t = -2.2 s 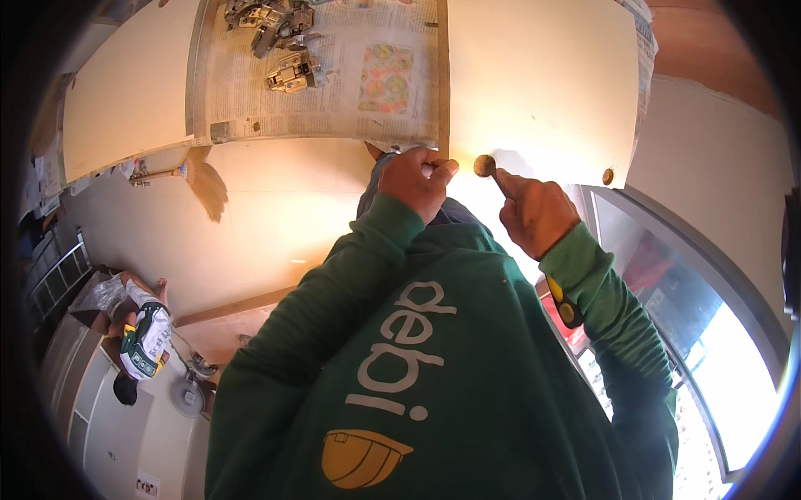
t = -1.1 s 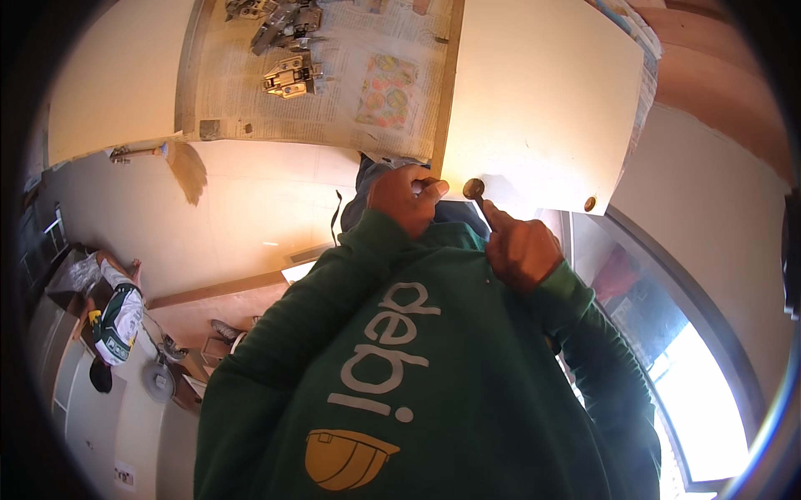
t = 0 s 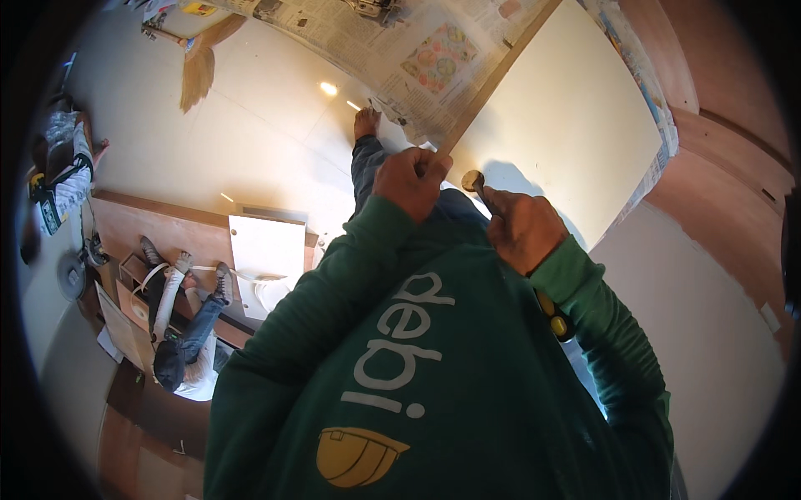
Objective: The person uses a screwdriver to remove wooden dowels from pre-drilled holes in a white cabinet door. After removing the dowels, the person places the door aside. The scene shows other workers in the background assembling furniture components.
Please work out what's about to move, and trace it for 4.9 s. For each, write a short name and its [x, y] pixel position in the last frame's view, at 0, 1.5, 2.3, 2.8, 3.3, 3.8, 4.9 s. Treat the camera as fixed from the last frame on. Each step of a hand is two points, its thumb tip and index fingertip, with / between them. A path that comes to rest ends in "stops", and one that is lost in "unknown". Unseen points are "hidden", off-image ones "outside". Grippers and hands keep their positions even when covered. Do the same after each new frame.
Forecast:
screwdriver with black and yellow handle: [523, 256] [560, 267] [654, 320] [530, 331] [438, 293] [416, 252] [400, 230]
left hand: [450, 160]/[434, 166] [482, 181]/[475, 177] [607, 290]/[626, 283] [417, 128]/[396, 121] [442, 139]/[420, 144] [437, 146]/[406, 149] [428, 157]/[396, 168]
right hand: [495, 225]/[490, 201] [550, 233]/[548, 199] [681, 289]/[697, 264] [549, 296]/[550, 267] [467, 252]/[465, 221] [459, 214]/[445, 189] [451, 200]/[437, 186]

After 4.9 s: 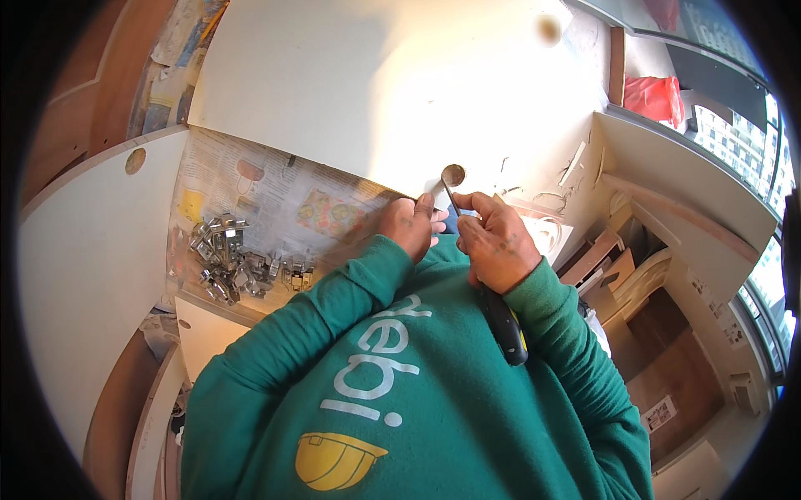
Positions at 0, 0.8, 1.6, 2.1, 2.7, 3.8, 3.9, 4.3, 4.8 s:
white cabinet door with two round holes: [376, 81] [386, 71] [387, 72] [408, 73] [397, 65] [376, 38] stops
screwdriver with black and yellow handle: [483, 272] [487, 276] [471, 267] [462, 262] [545, 272] [560, 113] [503, 100] [403, 102] [408, 59]
left hand: [425, 192]/[436, 209] [424, 191]/[434, 209] [424, 196]/[419, 223] [430, 185]/[424, 229] [421, 191]/[428, 216] [470, 190]/[457, 198] [475, 183]/[461, 191] [469, 172]/[450, 181] [460, 177]/[444, 174]
right hand: [466, 219]/[453, 209] [476, 215]/[460, 203] [459, 211]/[440, 192] [466, 206]/[443, 196] [540, 220]/[523, 203] [528, 144]/[494, 153] [488, 148]/[463, 150] [441, 145]/[442, 133] [434, 102]/[421, 114]

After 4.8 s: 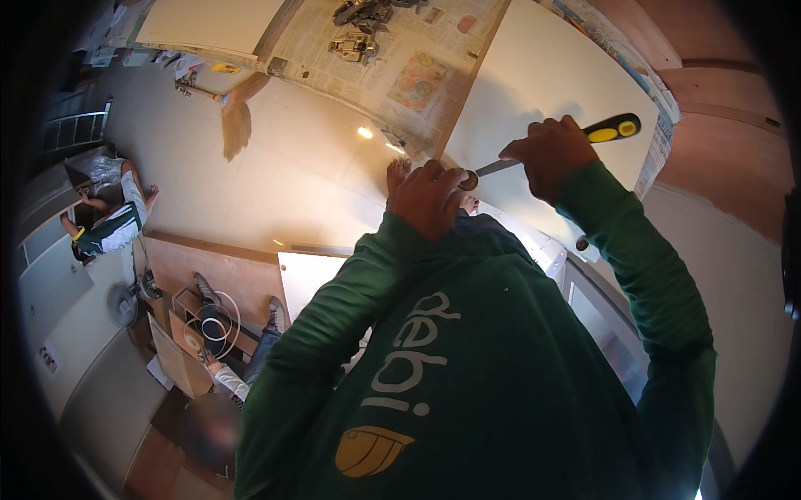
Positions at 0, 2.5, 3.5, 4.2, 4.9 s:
screwdriver with black and yellow handle: [561, 144] [617, 269] [605, 263] [669, 275] [614, 208]
left hand: [460, 195]/[461, 180] [523, 203]/[535, 203] [445, 182]/[443, 182] [590, 281]/[601, 271] [445, 147]/[407, 144]
right hand: [530, 162]/[514, 156] [614, 276]/[619, 260] [604, 263]/[605, 247] [666, 273]/[672, 262] [612, 204]/[606, 218]

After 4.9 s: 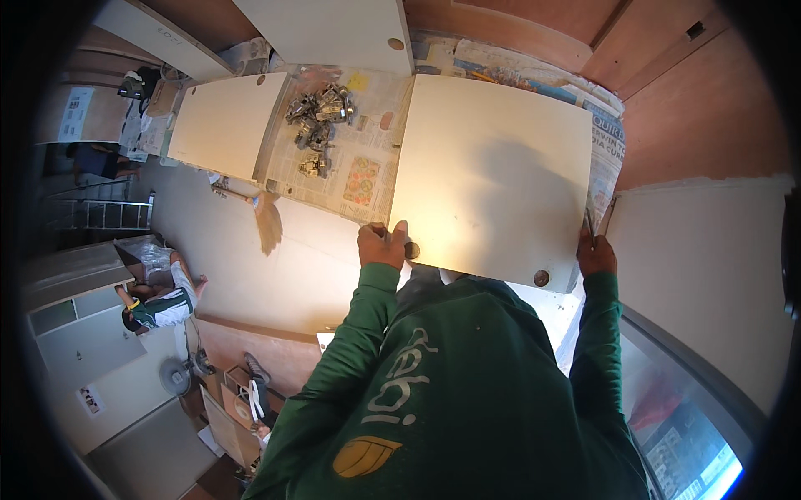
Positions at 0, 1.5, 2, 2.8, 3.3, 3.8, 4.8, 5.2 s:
white cabinet door with two round holes: [494, 177] hidden hidden hidden hidden [518, 215] [468, 195] [470, 189]
screwdriver with black and yellow handle: [591, 231] hidden hidden hidden hidden [618, 275] [563, 223] [568, 346]

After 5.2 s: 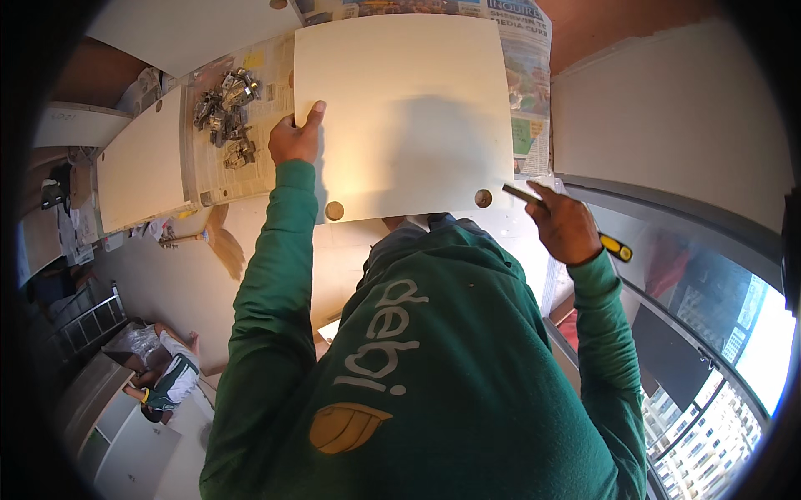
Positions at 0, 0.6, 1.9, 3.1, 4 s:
screwdriver with black and yellow handle: [569, 222] [528, 251] [554, 234] [552, 238] [554, 223]
right hand: [532, 204]/[533, 196] [509, 234]/[507, 204] [513, 214]/[518, 213] [510, 219]/[511, 213] [508, 210]/[517, 213]

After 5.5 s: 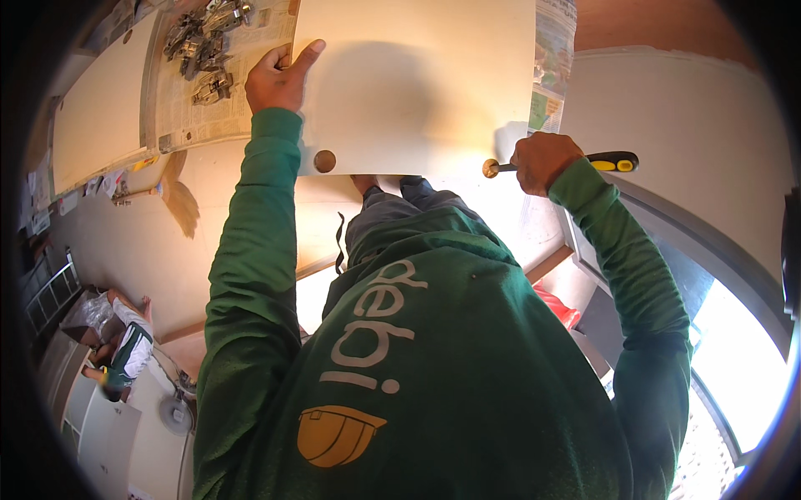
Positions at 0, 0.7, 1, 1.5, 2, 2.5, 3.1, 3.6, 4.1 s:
screwdriver with black and yellow handle: [566, 164] [563, 155] [560, 166] [563, 154] [551, 173] [554, 147] [562, 163] [566, 176] [565, 165]
left hand: [320, 47]/[296, 52] [316, 47]/[296, 52] [317, 46]/[297, 50] [316, 46]/[295, 49] [314, 46]/[295, 49] [314, 44]/[292, 49] [314, 45]/[294, 49] [311, 48]/[290, 51] [304, 50]/[285, 52]
right hand: [528, 170]/[528, 167] [524, 168]/[523, 165] [525, 170]/[514, 166] [525, 172]/[522, 167] [523, 172]/[512, 171] [523, 169]/[515, 167] [521, 171]/[524, 171] [528, 174]/[527, 174] [520, 170]/[523, 169]

